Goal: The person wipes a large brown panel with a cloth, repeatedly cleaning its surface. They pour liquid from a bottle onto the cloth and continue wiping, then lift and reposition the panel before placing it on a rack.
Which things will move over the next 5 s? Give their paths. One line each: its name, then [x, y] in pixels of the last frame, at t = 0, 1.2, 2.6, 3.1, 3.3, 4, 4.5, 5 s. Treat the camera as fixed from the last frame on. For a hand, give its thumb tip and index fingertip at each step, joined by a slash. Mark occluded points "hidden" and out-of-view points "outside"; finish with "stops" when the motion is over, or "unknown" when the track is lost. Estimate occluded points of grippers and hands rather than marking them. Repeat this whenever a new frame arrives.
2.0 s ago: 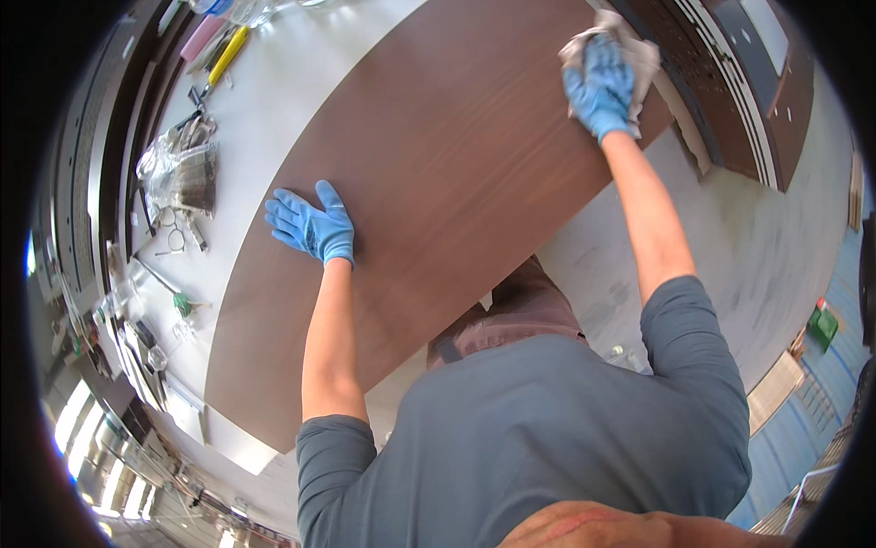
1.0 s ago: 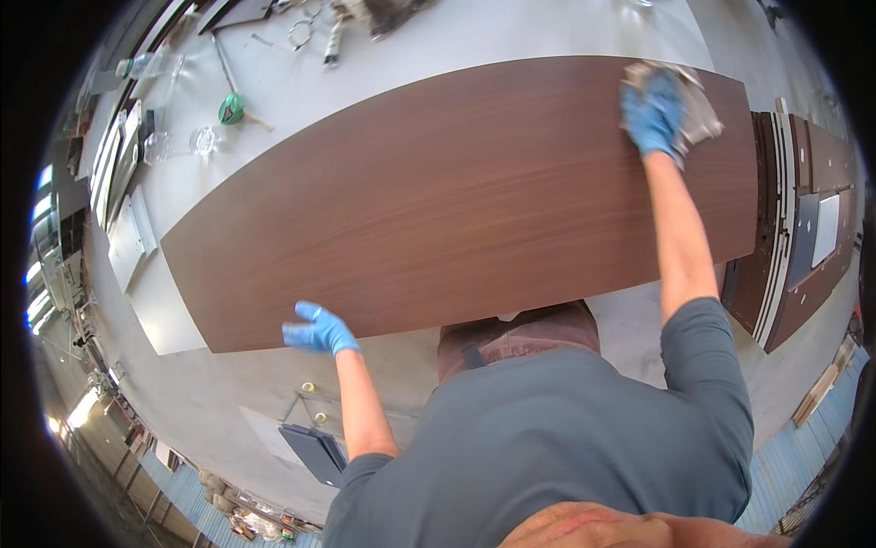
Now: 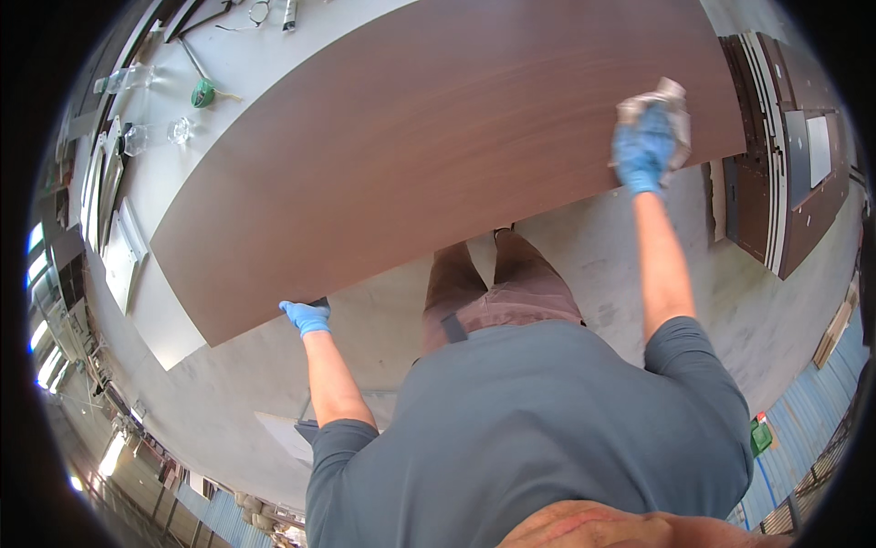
beige cloth: [657, 126] [545, 163] [392, 214] stops
left hand: [278, 298]/[291, 279] [280, 293]/[292, 283] [356, 187]/[336, 170] [364, 191]/[328, 180] stops
right hand: [623, 119]/[650, 100] [504, 187]/[528, 152] [591, 175]/[595, 175] [580, 179]/[588, 177] [569, 191]/[573, 186] [552, 196]/[558, 189] [544, 197]/[546, 190] [531, 203]/[536, 199]

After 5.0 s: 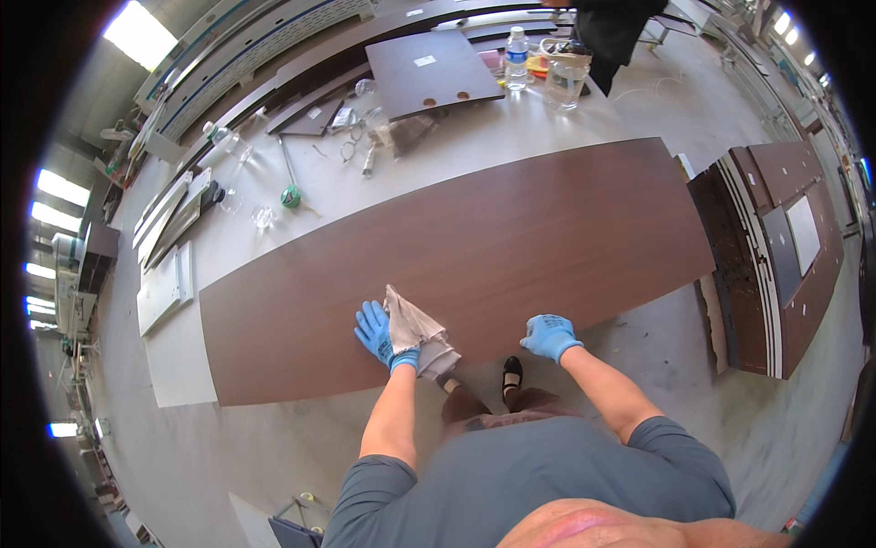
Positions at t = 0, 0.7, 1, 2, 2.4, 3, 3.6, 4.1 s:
small brown panel with two holes and a label: [431, 71] [431, 71] [431, 71] [413, 67] [287, 248] [257, 515] [279, 546] outside
left hand: [398, 314]/[374, 301] [375, 266]/[340, 249] [382, 125]/[363, 120] [364, 99]/[364, 118] [292, 317]/[299, 319] [312, 511]/[330, 507] [347, 543]/[360, 535] outside
right hand: [527, 341]/[532, 340] [539, 227]/[543, 240] [516, 130]/[514, 136] [513, 124]/[510, 113] [469, 263]/[454, 246] [302, 411]/[297, 413] [292, 471]/[294, 472] [300, 513]/[303, 507]

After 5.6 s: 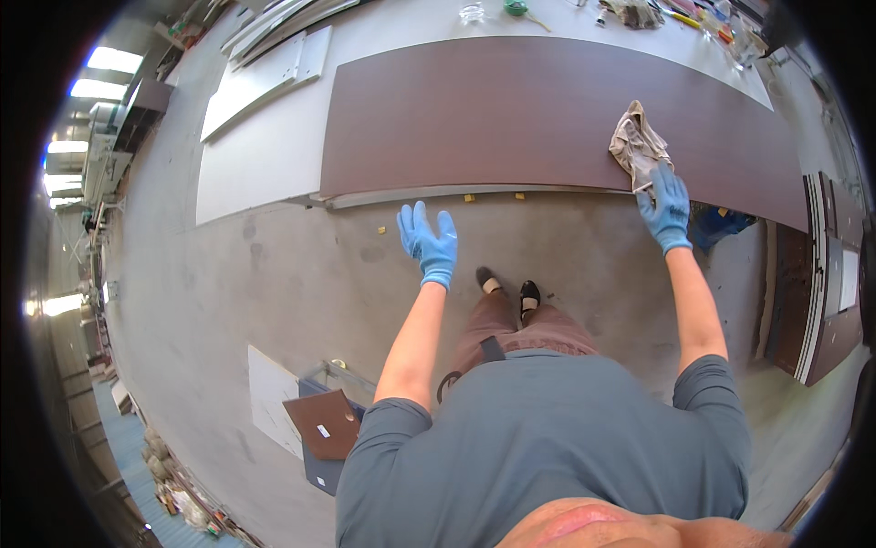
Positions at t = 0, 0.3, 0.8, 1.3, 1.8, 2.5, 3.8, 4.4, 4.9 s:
beige cloth: [639, 148] [639, 146] [628, 158] [689, 171] [748, 187] [753, 191] stops
left hand: [442, 216]/[416, 207] [457, 142]/[432, 128] [526, 94]/[506, 71] [521, 95]/[503, 72] [519, 94]/[501, 72] [518, 93]/[500, 72] [518, 94]/[501, 74] [527, 94]/[507, 71] [530, 94]/[510, 71]
right hand: [642, 188]/[654, 167] [610, 156]/[621, 126] [613, 153]/[616, 147] [665, 165]/[682, 157] [731, 171]/[747, 170] [715, 223]/[716, 231] [683, 196]/[686, 205] [650, 179]/[654, 184] [620, 186]/[622, 190]

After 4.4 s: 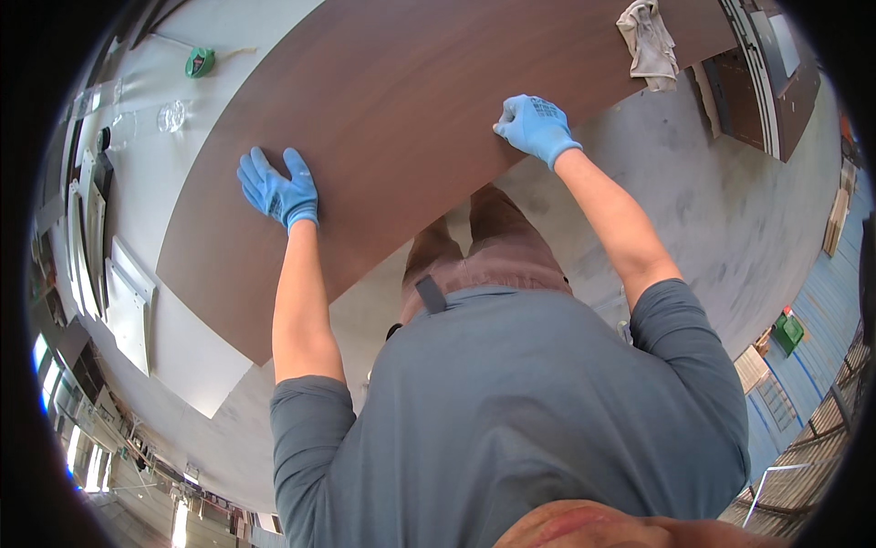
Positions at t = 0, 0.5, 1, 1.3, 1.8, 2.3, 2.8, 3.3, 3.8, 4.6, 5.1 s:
beige cloth: [649, 44] [649, 44] [649, 44] [649, 44] [649, 44] [649, 44] [649, 44] [649, 44] [644, 28] [373, 222] [419, 195]
left hand: [294, 151]/[256, 148] [296, 147]/[258, 146] [297, 145]/[258, 146] [299, 146]/[259, 143] [299, 144]/[258, 145] [299, 144]/[258, 144] [299, 144]/[258, 144] [300, 145]/[259, 143] [293, 153]/[254, 150] [294, 152]/[252, 151] [171, 100]/[132, 155]
right hand: [497, 127]/[506, 123] [465, 169]/[471, 164] [435, 191]/[446, 184] [436, 193]/[448, 188] [425, 201]/[435, 193] [431, 214]/[441, 207] [430, 215]/[442, 209] [428, 211]/[440, 206] [620, 49]/[648, 29] [387, 249]/[368, 241] [451, 196]/[445, 174]

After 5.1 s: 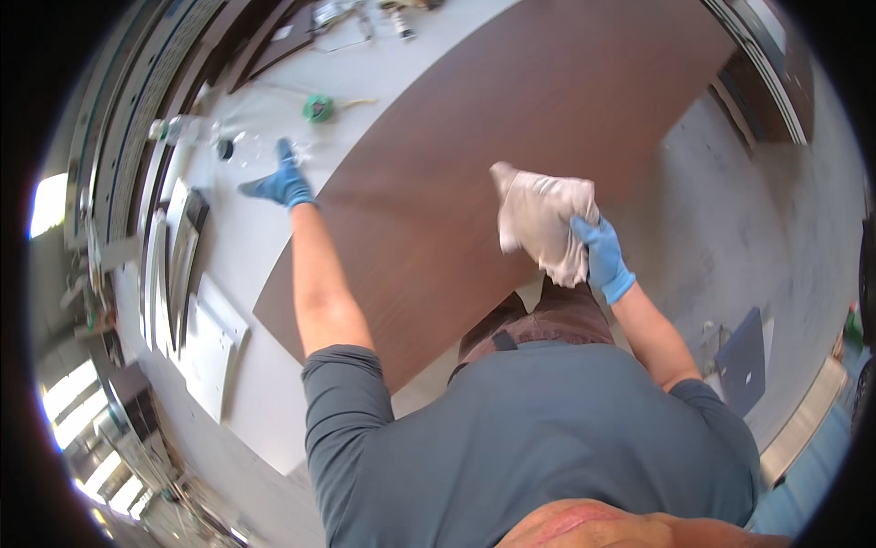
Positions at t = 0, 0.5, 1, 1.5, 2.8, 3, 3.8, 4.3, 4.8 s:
beige cloth: [545, 222] [601, 181] [702, 259] [735, 172] [708, 145] [701, 141] [669, 141] [642, 134] [605, 76]
clear plastic bottle with black cap: [263, 149] [265, 144] [599, 224] [688, 242] [680, 203] [669, 201] [646, 191] [625, 183] [397, 141]
left hand: [288, 141]/[240, 188] [276, 132]/[268, 127] [606, 235]/[608, 203] [710, 239]/[694, 231] [698, 161]/[681, 188] [688, 154]/[665, 183] [661, 147]/[641, 182] [638, 150]/[624, 180] [389, 131]/[371, 118]
right hand: [571, 220]/[561, 205] [606, 184]/[597, 173] [698, 248]/[698, 244] [725, 201]/[723, 176] [702, 159]/[688, 137] [696, 155]/[679, 135] [665, 150]/[645, 133] [648, 145]/[628, 133] [586, 100]/[588, 88]

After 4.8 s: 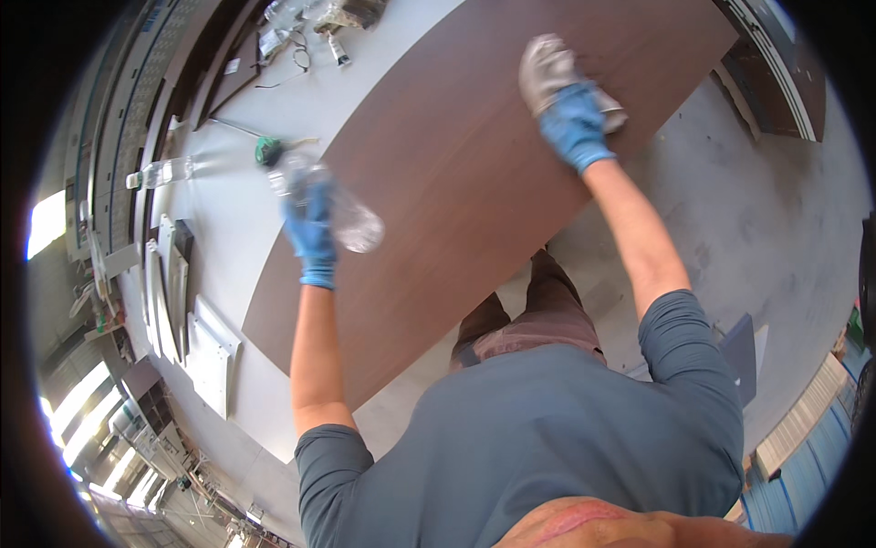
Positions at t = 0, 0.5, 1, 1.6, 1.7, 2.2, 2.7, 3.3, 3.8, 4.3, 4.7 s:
beige cloth: [564, 85] [404, 270] [578, 133] [613, 113] [563, 156] [661, 56] [461, 249] [353, 398] [372, 379] [636, 88] [546, 134]
clear plastic bottle with black cap: [324, 200] [234, 227] [230, 222] [230, 222] [230, 222] [230, 222] [230, 222] [230, 222] [230, 222] [230, 222] hidden
left hand: [321, 185]/[306, 170] [225, 214]/[223, 232] [291, 221]/[255, 247] [367, 206]/[324, 211] [367, 206]/[324, 210] [371, 207]/[330, 209] [365, 204]/[333, 202] [334, 437]/[333, 436] [355, 428]/[363, 423] [354, 383]/[362, 367] [362, 382]/[373, 372]
right hand: [546, 110]/[550, 95] [402, 289]/[380, 272] [551, 150]/[566, 125] [630, 126]/[630, 102] [601, 150]/[587, 133] [635, 68]/[659, 48] [480, 267]/[459, 241] [355, 410]/[341, 407] [379, 392]/[363, 387] [616, 104]/[636, 79] [530, 157]/[542, 113]

